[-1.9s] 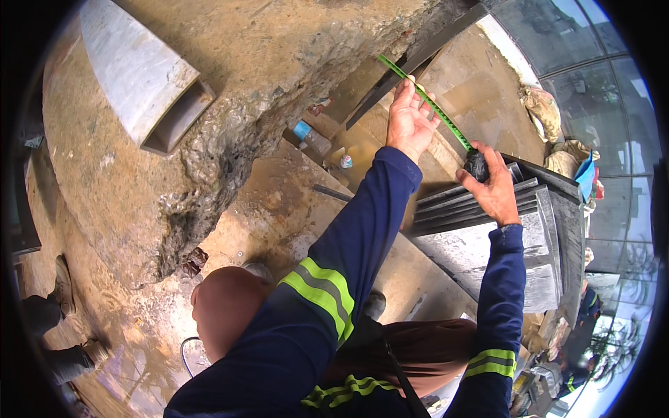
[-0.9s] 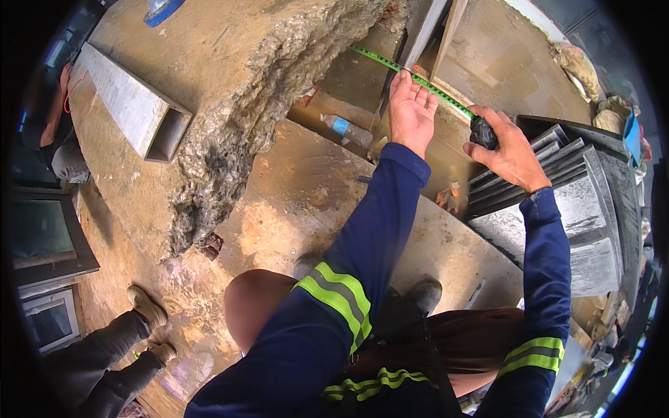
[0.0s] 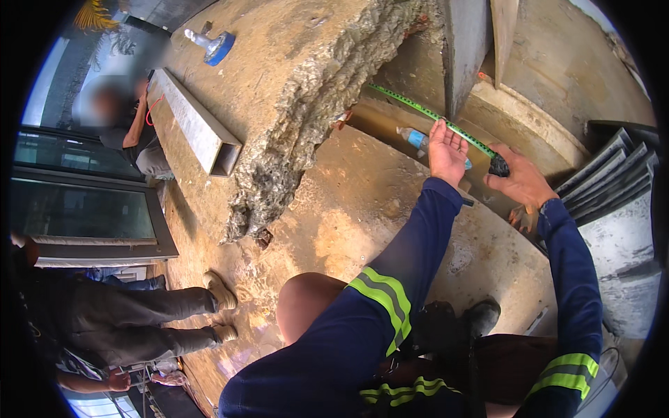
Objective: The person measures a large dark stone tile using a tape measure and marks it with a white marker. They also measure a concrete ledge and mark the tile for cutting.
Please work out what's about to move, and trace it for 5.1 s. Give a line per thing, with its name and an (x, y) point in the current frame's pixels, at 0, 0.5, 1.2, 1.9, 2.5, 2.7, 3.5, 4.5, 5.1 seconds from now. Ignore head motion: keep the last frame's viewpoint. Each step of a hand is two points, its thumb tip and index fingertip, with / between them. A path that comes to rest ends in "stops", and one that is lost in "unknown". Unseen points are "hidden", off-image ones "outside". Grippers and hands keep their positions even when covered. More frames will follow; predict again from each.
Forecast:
black tape measure with green blade: (499, 166) (498, 169) (498, 171) (493, 170) (493, 173) (494, 175) (499, 181) stops
left hand: (439, 120)/(440, 121) (440, 125)/(443, 125) (447, 133)/(451, 135) (447, 134)/(448, 133) (449, 135)/(450, 134) (449, 136)/(450, 135) (444, 131)/(446, 128) (452, 134)/(456, 131) (446, 133)/(447, 131)
right hand: (490, 180)/(493, 147) (490, 182)/(494, 151) (493, 181)/(496, 154) (489, 178)/(491, 152) (489, 180)/(491, 154) (491, 181)/(493, 154) (496, 187)/(503, 162) stops

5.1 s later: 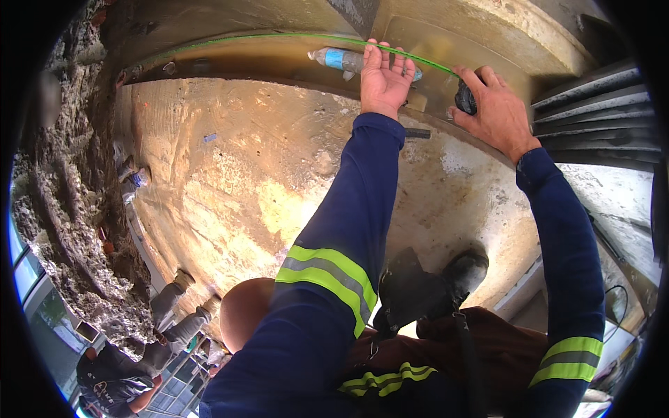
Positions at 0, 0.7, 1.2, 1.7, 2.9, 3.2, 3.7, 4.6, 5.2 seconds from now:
black tape measure with green blade: (465, 98) (464, 109) (417, 126) (472, 173) (482, 194) (474, 185) (477, 183) (520, 200) outside
left hand: (369, 43)/(371, 40) (368, 64)/(368, 62) (365, 105)/(365, 104) (254, 109)/(264, 106) (223, 162)/(237, 151) (240, 164)/(258, 152) (371, 121)/(395, 117) (424, 189)/(409, 202) outside
right hand: (461, 110)/(459, 70) (456, 129)/(456, 85) (395, 150)/(394, 107) (451, 202)/(435, 167) (455, 211)/(445, 178) (445, 201)/(434, 174) (447, 195)/(437, 173) (508, 213)/(478, 143) outside

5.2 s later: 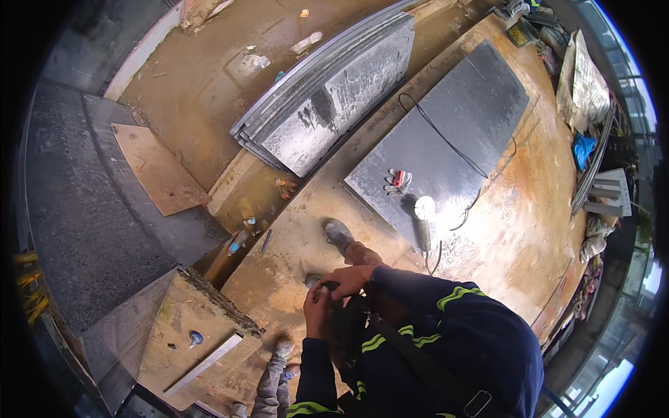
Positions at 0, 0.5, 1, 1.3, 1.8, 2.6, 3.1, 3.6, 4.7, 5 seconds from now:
black tape measure with green blade: (330, 285) (402, 303) (481, 324) (507, 298) (558, 276) (592, 184) (580, 136) (578, 111) (543, 64) (537, 71)
left hand: (324, 288)/(323, 281) (360, 284)/(352, 267) (220, 238)/(210, 232) (410, 234)/(406, 233) (497, 215)/(498, 217) (534, 177)/(526, 180) (551, 190)/(546, 192) (547, 155)/(542, 160) (569, 127)/(566, 130) (570, 123)/(567, 127)
right hand: (335, 298)/(321, 285) (403, 320)/(396, 290) (472, 327)/(468, 314) (507, 306)/(501, 295) (556, 279)/(552, 271) (590, 183)/(586, 182) (580, 139)/(576, 136) (576, 112)/(573, 111) (542, 65)/(540, 67) (533, 69)/(536, 73)

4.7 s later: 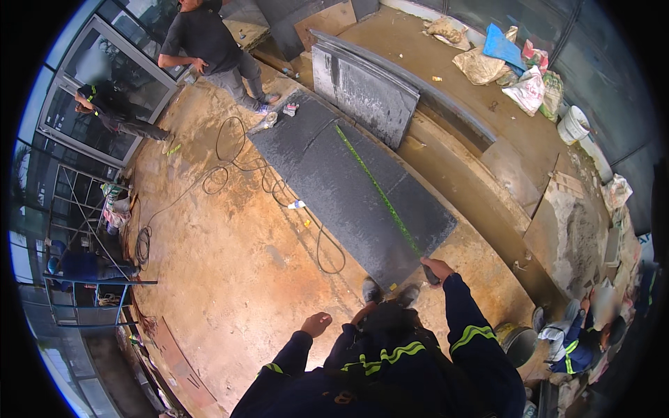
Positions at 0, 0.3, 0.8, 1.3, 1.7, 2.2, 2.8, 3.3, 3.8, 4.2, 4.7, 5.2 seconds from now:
black tape measure with green blade: (431, 273) (408, 248) (449, 252) (450, 255) (432, 235) (405, 203) (384, 178) (431, 210) (473, 254) (471, 251) (478, 249) (467, 243)
left hand: (331, 320)/(329, 320) (341, 334)/(338, 333) (404, 340)/(398, 339) (406, 343)/(404, 344) (401, 346)/(400, 347) (416, 352)/(411, 354) (428, 347)/(412, 346) (429, 362)/(411, 356) (425, 355)/(419, 344) (428, 310)/(425, 311) (454, 234)/(454, 235) (451, 224)/(450, 226)
right hand: (420, 256)/(423, 266) (406, 231)/(406, 247) (440, 236)/(441, 248) (440, 238)/(439, 247) (423, 221)/(424, 232) (395, 189)/(398, 200) (374, 166)/(377, 172) (423, 204)/(425, 205) (468, 250)/(469, 247) (465, 247)/(467, 242) (470, 246)/(471, 240) (463, 238)/(464, 230)

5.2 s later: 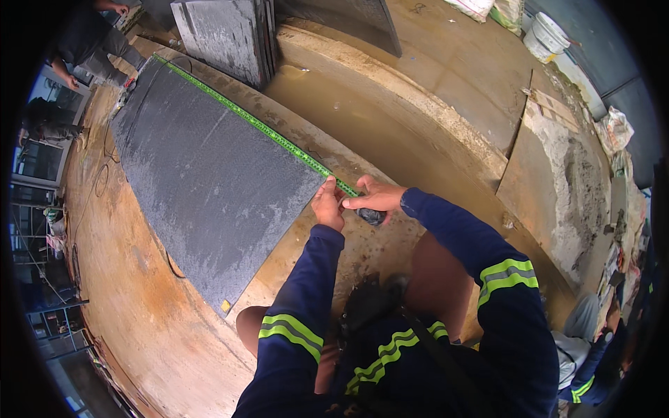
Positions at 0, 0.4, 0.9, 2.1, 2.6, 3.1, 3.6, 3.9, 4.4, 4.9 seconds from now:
black tape measure with green blade: (370, 212) (345, 196) (346, 195) (317, 190) (317, 189) (334, 190) (336, 191) (335, 192) (317, 192) (304, 190)
left hand: (331, 177)/(333, 182) (326, 181)/(329, 178) (329, 180)/(335, 180) (302, 173)/(316, 170) (303, 171)/(319, 170) (318, 174)/(332, 167) (323, 171)/(334, 167) (320, 173)/(331, 169) (301, 166)/(312, 164) (302, 177)/(302, 166)
right hand: (344, 203)/(362, 185) (337, 170)/(346, 152) (344, 142)/(345, 138) (333, 129)/(336, 128) (335, 132)/(339, 129) (317, 163)/(317, 155) (323, 167)/(322, 157) (331, 169)/(332, 162) (324, 179)/(325, 171) (311, 184)/(312, 176)

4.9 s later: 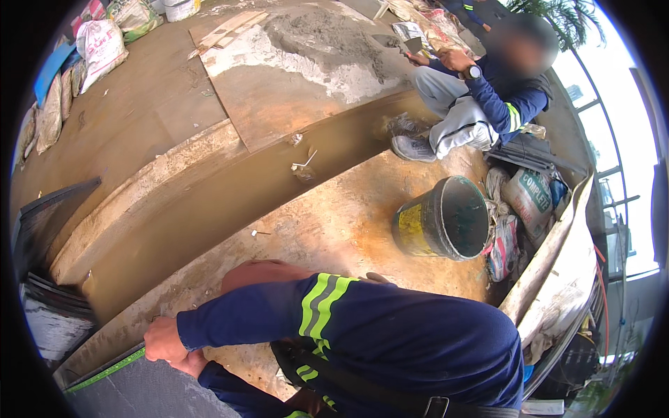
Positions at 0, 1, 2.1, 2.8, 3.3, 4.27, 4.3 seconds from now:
black tape measure with green blade: (180, 352) (180, 342) (177, 333) (177, 334) (179, 330) (188, 316) (188, 316)
left hand: (171, 341)/(163, 335) (163, 344)/(165, 330) (166, 343)/(163, 326) (166, 343)/(162, 325) (168, 337)/(164, 322) (173, 326)/(169, 315) (173, 326)/(169, 315)
right hand: (168, 358)/(162, 353) (165, 344)/(159, 337) (116, 266)/(120, 261) (152, 320)/(144, 310) (247, 296)/(234, 273) (234, 343)/(211, 332) (233, 338)/(211, 327)

